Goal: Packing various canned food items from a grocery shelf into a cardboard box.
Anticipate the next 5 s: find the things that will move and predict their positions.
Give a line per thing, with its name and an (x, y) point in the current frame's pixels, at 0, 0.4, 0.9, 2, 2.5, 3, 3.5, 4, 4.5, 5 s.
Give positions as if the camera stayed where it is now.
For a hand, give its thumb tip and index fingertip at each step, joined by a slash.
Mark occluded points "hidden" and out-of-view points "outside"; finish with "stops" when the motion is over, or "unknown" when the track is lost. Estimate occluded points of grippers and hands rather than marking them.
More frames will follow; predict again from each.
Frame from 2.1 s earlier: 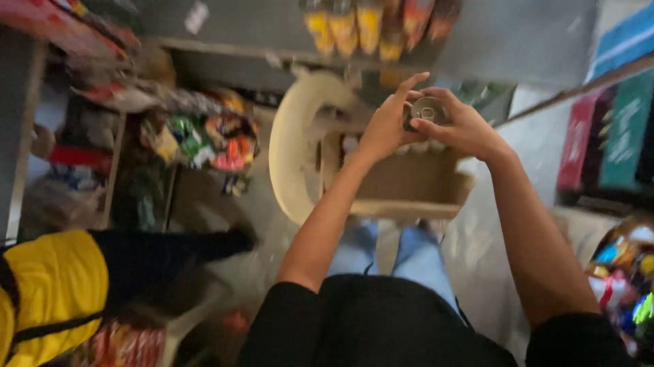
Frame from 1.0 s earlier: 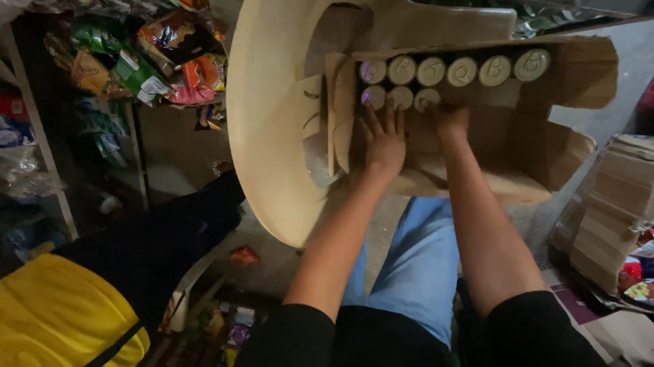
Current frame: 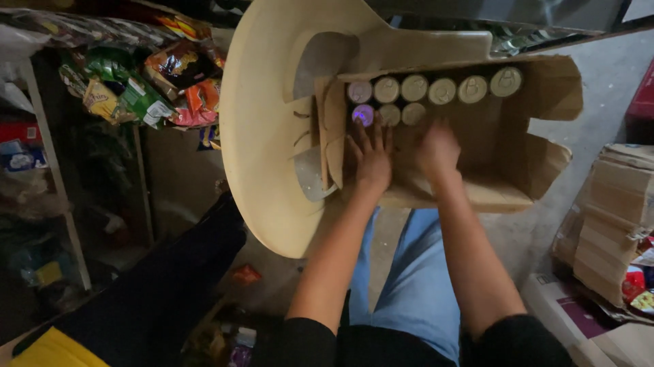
black sardine can: hidden hidden hidden hidden hidden hidden hidden hidden (472, 163) (438, 134)
right hand: (418, 143)/(432, 132) (401, 157)/(397, 127) (399, 163)/(395, 134) unknown

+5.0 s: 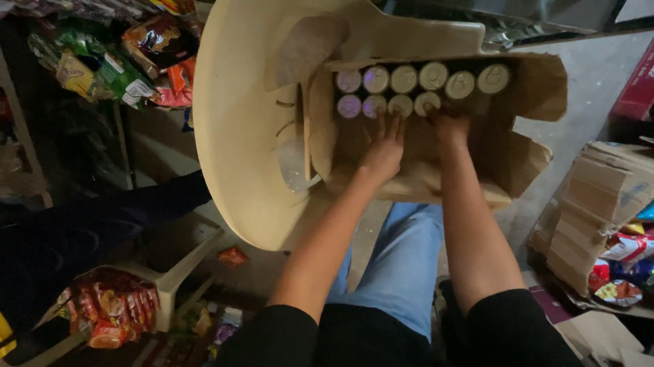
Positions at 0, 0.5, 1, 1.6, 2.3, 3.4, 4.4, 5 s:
black sardine can: (427, 105) (474, 142) stops
left hand: (391, 155)/(402, 118) (416, 153)/(421, 122) unknown
right hand: (427, 111)/(434, 101) (432, 146)/(437, 137) unknown

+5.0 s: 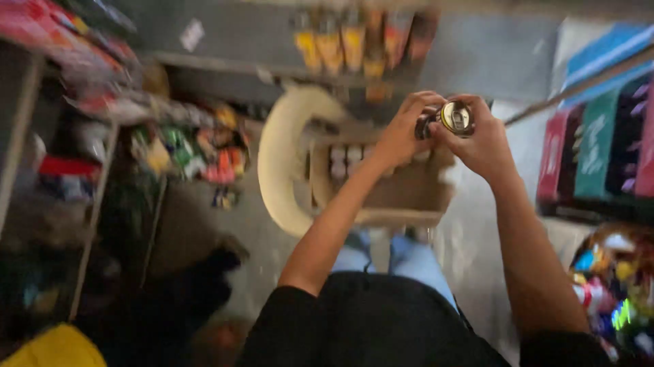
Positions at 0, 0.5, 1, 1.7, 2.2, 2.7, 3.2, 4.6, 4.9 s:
black sardine can: (448, 119) (412, 163) (403, 145) (408, 168) (415, 197) stops
black sardine can: hidden hidden hidden hidden hidden hidden (495, 124) (425, 159) (431, 175)
left hand: (441, 138)/(442, 101) (395, 184)/(392, 161) (381, 175)/(388, 150) (418, 128)/(420, 108) unknown
right hand: (434, 131)/(453, 103) (414, 159)/(421, 148) (406, 141)/(407, 139) (424, 129)/(423, 120) unknown

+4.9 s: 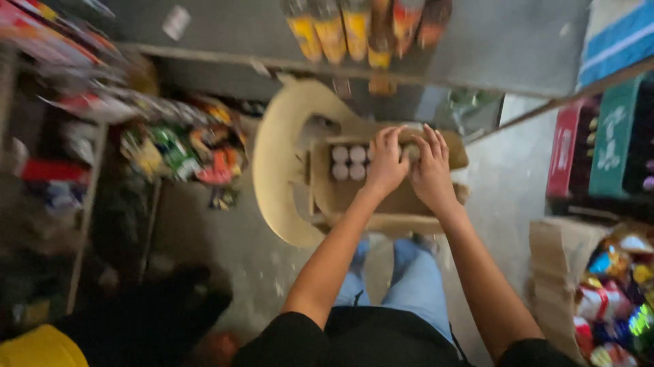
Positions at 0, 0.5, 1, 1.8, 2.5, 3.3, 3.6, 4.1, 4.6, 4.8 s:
black sardine can: (423, 161) (429, 188) stops
black sardine can: hidden hidden hidden (401, 180) (357, 146) hidden hidden hidden hidden hidden

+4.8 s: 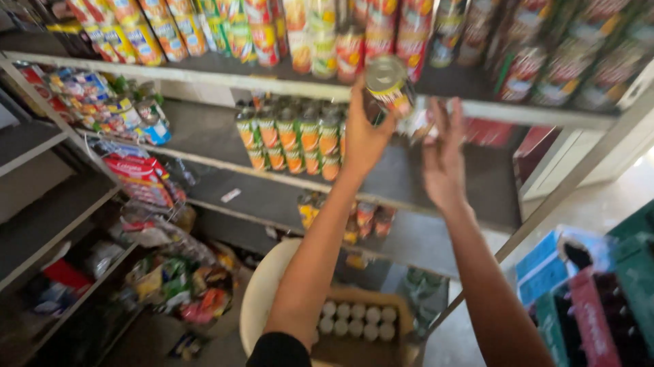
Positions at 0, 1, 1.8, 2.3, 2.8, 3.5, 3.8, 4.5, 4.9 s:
black sardine can: (389, 88) (351, 309) (337, 337) outside hidden hidden hidden hidden hidden
black sardine can: hidden hidden hidden hidden hidden outside outside (503, 59) (508, 57)
left hand: (404, 110)/(367, 72) (346, 312)/(347, 301) (339, 322)/(344, 308) (412, 241)/(425, 227) (509, 78)/(511, 37) (483, 87)/(470, 33) (483, 86)/(474, 29) (507, 84)/(484, 33) (517, 74)/(487, 34)
right hand: (424, 141)/(454, 101) (363, 311)/(372, 298) (353, 323)/(355, 312) (415, 251)/(417, 237) (533, 56)/(551, 15) outside outside (514, 38)/(520, 23) outside

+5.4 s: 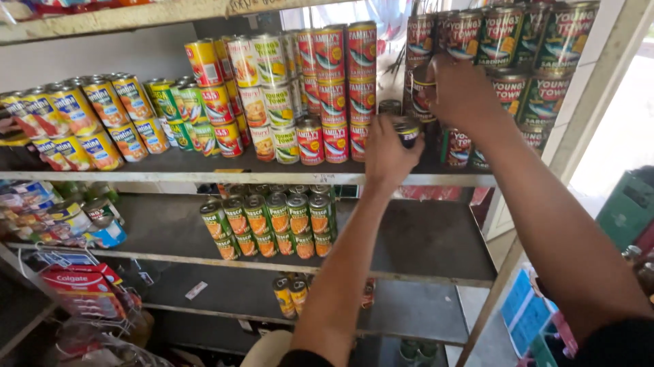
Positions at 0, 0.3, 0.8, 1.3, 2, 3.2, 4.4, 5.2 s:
black sardine can: (406, 133) (375, 144) (344, 151) stops
black sardine can: (425, 94) (412, 141) (370, 144) (370, 144) (370, 144) hidden hidden (359, 178)
black sardine can: (389, 108) (389, 108) (389, 108) (389, 111) (415, 177) outside hidden hidden
left hand: (421, 139)/(394, 121) (388, 146)/(375, 126) (393, 152)/(407, 118) (425, 163)/(402, 132) (434, 194)/(394, 154) outside (355, 325)/(351, 302) (357, 224)/(352, 192)
right hand: (425, 94)/(435, 74) (417, 133)/(424, 121) (405, 124)/(398, 110) (399, 110)/(396, 97) (440, 181)/(443, 161) outside (360, 328)/(357, 322) (356, 183)/(372, 168)

